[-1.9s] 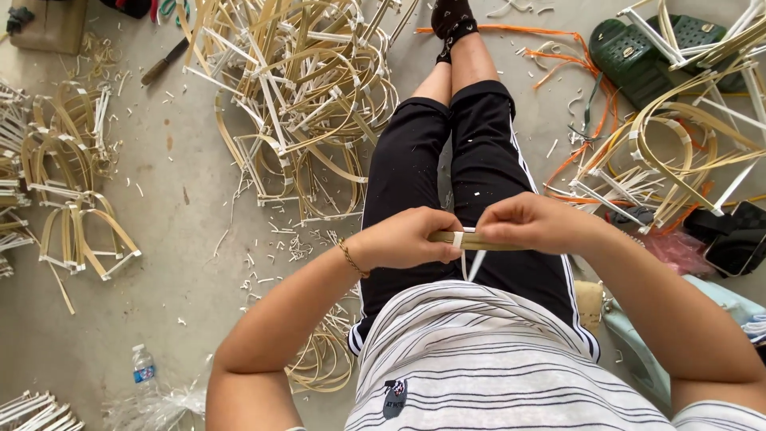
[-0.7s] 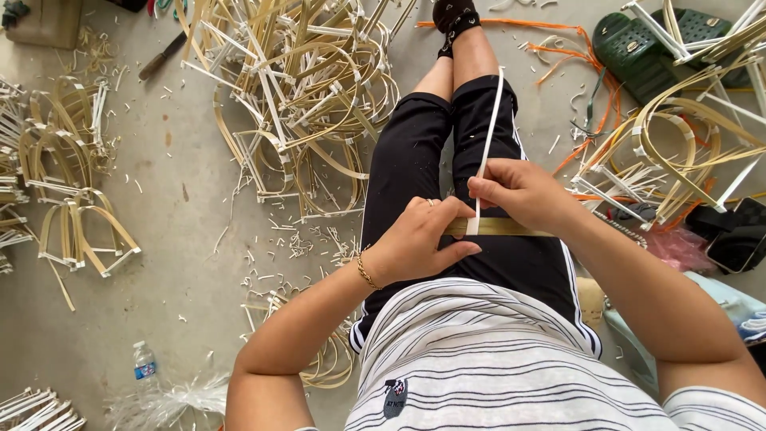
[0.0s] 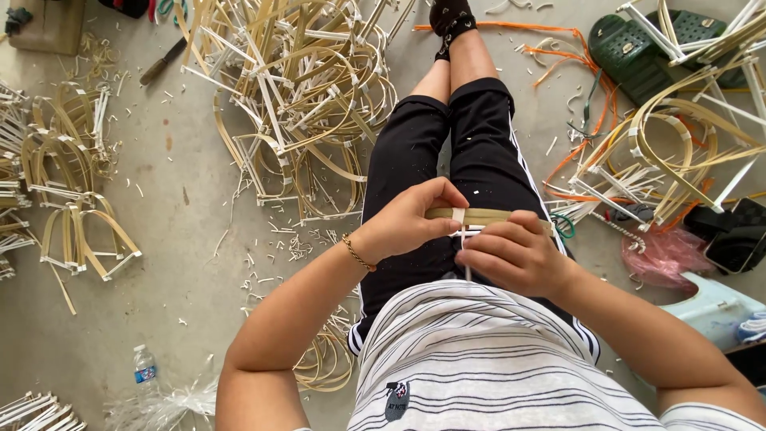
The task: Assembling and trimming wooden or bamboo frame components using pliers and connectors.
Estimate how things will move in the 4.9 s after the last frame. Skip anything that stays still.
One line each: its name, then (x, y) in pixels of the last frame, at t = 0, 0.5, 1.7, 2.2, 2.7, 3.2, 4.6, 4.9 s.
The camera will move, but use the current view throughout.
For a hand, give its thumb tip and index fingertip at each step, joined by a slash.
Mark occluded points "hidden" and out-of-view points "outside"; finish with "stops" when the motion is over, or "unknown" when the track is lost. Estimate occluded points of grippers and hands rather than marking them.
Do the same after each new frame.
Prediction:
U-shaped bamboo frame with white crossbar: (485, 219) (498, 228) (471, 163) (491, 157) (477, 156) (473, 155) (410, 137) (398, 141)
white binding strip: (466, 254) (470, 143) hidden (463, 178) hidden hidden (448, 222) (466, 241)
left hand: (459, 224)/(462, 208) (456, 230)/(477, 213) (435, 200)/(455, 205) (440, 200)/(455, 207) (438, 200)/(457, 203) (434, 198)/(452, 198) (432, 189)/(450, 186) (439, 188)/(456, 187)
right hand: (466, 261)/(464, 256) (466, 195)/(471, 207) (462, 194)/(462, 183) (453, 194)/(458, 183) (454, 204)/(457, 194) (454, 214)/(448, 198) (473, 266)/(469, 268) (504, 272)/(502, 282)

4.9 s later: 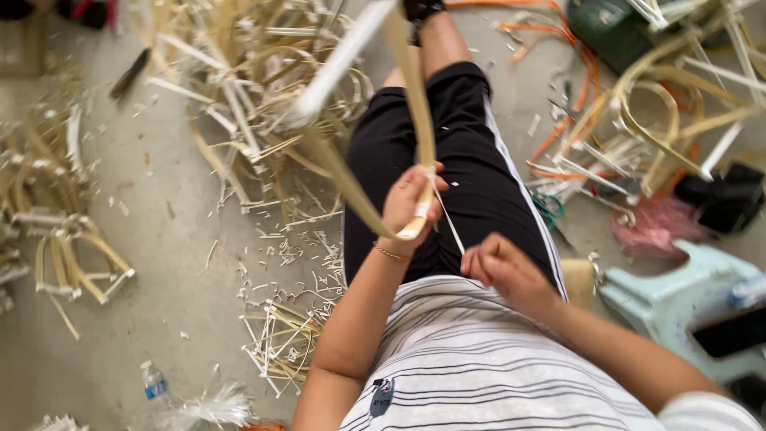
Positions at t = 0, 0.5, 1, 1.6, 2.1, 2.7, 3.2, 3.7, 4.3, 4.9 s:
U-shaped bamboo frame with white crossbar: (371, 126) (324, 134) (367, 171) (368, 148) (386, 153) (493, 131) (478, 174) (207, 99) hidden hidden
U-shaped bamboo frame with white crossbar: hidden hidden hidden hidden hidden hidden hidden hidden (641, 130) (573, 137)
green-handled scissors: (547, 206) (538, 209) (559, 196) (525, 216) (519, 224) (544, 185) stops
white binding strip: (451, 225) (426, 231) (484, 228) (490, 251) (488, 164) hidden hidden hidden hidden hidden
left hand: (420, 170)/(439, 167) (426, 170)/(435, 178) (455, 172)/(463, 163) (462, 178)/(472, 175) (461, 185)/(470, 182) (429, 193)/(421, 175) (408, 175)/(397, 153) (290, 145)/(247, 133) (390, 186)/(359, 158) (396, 179)/(369, 154)
right hand: (493, 254)/(492, 264) (540, 239)/(544, 228) (548, 217)/(558, 180) (503, 233)/(515, 187) (497, 237)/(509, 207) (554, 171)/(551, 130) (537, 180)/(531, 155) (557, 173)/(568, 148) (593, 155)/(600, 147) (606, 141)/(602, 156)

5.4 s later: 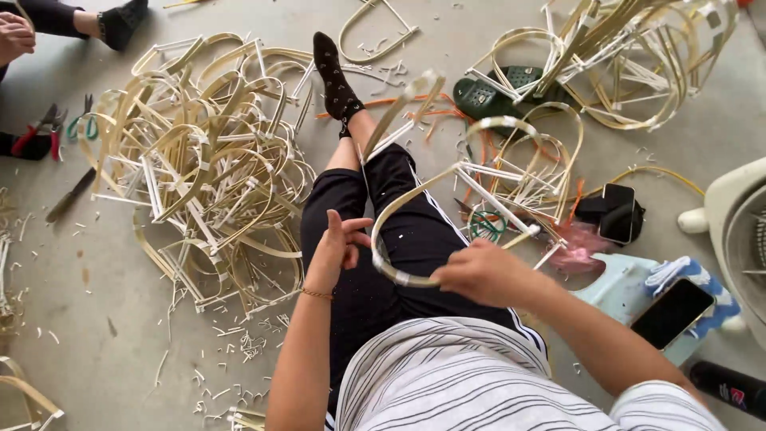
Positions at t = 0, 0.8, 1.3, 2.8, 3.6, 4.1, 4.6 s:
U-shaped bamboo frame with white crossbar: (445, 221) (415, 175) (463, 198) (402, 231) (397, 236) (391, 213) hidden
U-shaped bamboo frame with white crossbar: (405, 114) (423, 109) stops
left hand: (347, 218)/(363, 222) (359, 223)/(368, 217) (363, 247)/(355, 232) (339, 213)/(340, 200) (295, 191)/(317, 175) (315, 204)/(336, 207) (315, 213)/(290, 203)
right hand: (448, 286)/(440, 276) (440, 260)/(437, 252) (473, 208)/(463, 190) (455, 251)/(444, 232) (449, 257)/(439, 227) (437, 222)/(422, 222) (432, 166)/(437, 156)

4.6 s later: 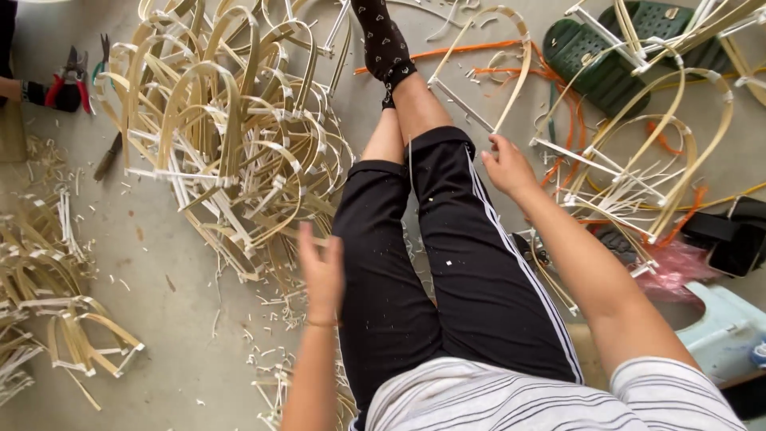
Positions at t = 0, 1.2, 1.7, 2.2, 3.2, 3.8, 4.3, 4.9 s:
U-shaped bamboo frame with white crossbar: (485, 72) (458, 265) (445, 248) (426, 258) hidden hidden hidden hidden
U-shaped bamboo frame with white crossbar: (610, 132) (610, 132) (610, 132) (610, 132) (598, 96) hidden hidden (376, 376)
left hand: (335, 239)/(307, 222) (359, 268)/(358, 239) (331, 255)/(345, 233) (339, 275)/(353, 251) (380, 215)/(344, 192) (359, 199)/(332, 177) (199, 206)/(219, 202) (334, 308)/(332, 285)
right hand: (483, 156)/(491, 139) (550, 284)/(522, 260) (504, 374)/(487, 336) (514, 333)/(485, 309) (603, 113)/(647, 116) unknown

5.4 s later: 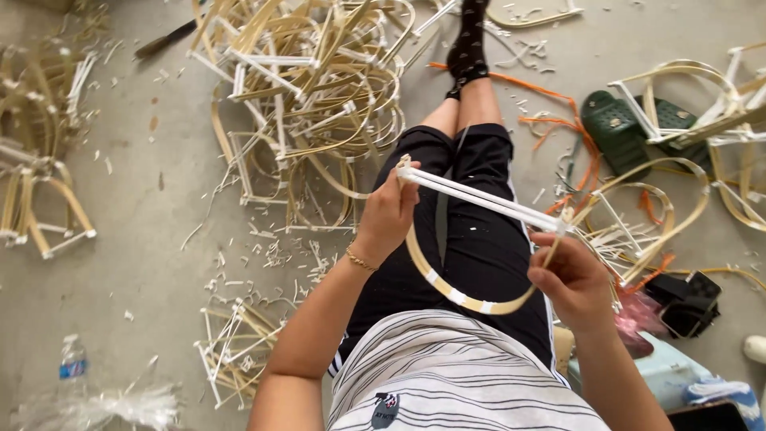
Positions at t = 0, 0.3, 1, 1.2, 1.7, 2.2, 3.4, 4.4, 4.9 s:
U-shaped bamboo frame with white crossbar: (479, 239) (472, 239) (403, 232) (392, 223) (389, 214) (375, 235) (406, 322) (333, 71) hidden
U-shaped bamboo frame with white crossbar: hidden hidden (583, 282) (583, 282) (628, 253) (637, 209) stops
red-handled pruning shears: (494, 277) (494, 277) (494, 277) (494, 277) (494, 277) (495, 285) (498, 285) (561, 249) (548, 245)
left hand: (414, 180)/(414, 164) (406, 175)/(407, 171) (408, 190)/(412, 197) (406, 184)/(409, 197) (404, 184)/(409, 196) (397, 189)/(401, 200) (438, 236)/(450, 240) (297, 96)/(288, 92) (434, 191)/(425, 159)
right hand: (534, 272)/(535, 239) (526, 283)/(528, 249) (536, 278)/(547, 273) (520, 287)/(544, 279) (553, 247)/(565, 242) (515, 296)/(530, 288) (491, 316)/(488, 261) (547, 279)/(560, 255) (551, 238)/(564, 228)

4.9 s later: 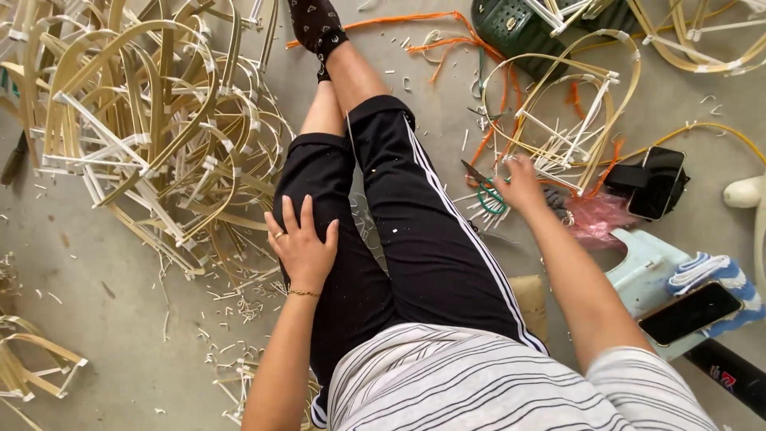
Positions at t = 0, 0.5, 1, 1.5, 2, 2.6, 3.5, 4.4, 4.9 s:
U-shaped bamboo frame with white crossbar: (574, 108) (484, 122) (389, 173) (370, 288) (371, 268) (339, 335) (320, 346) (303, 353) (373, 393)
red-handled pruning shears: (503, 174) hidden hidden hidden hidden hidden hidden hidden (513, 231)
left hand: (334, 223)/(306, 197) (322, 216)/(308, 202) (316, 229)/(318, 209) (278, 263)/(284, 237) (261, 283)/(257, 255) (382, 366)/(390, 354) (387, 348)/(386, 326) (344, 259)/(359, 247) (358, 286)/(372, 267)
right hand: (493, 182)/(503, 162) (535, 157)/(547, 160) (462, 271)/(464, 231) (447, 337)/(450, 338) (451, 303)/(446, 293) (427, 289)/(443, 311) (448, 267)/(444, 278) (483, 245)/(487, 234) (509, 268)/(500, 247)

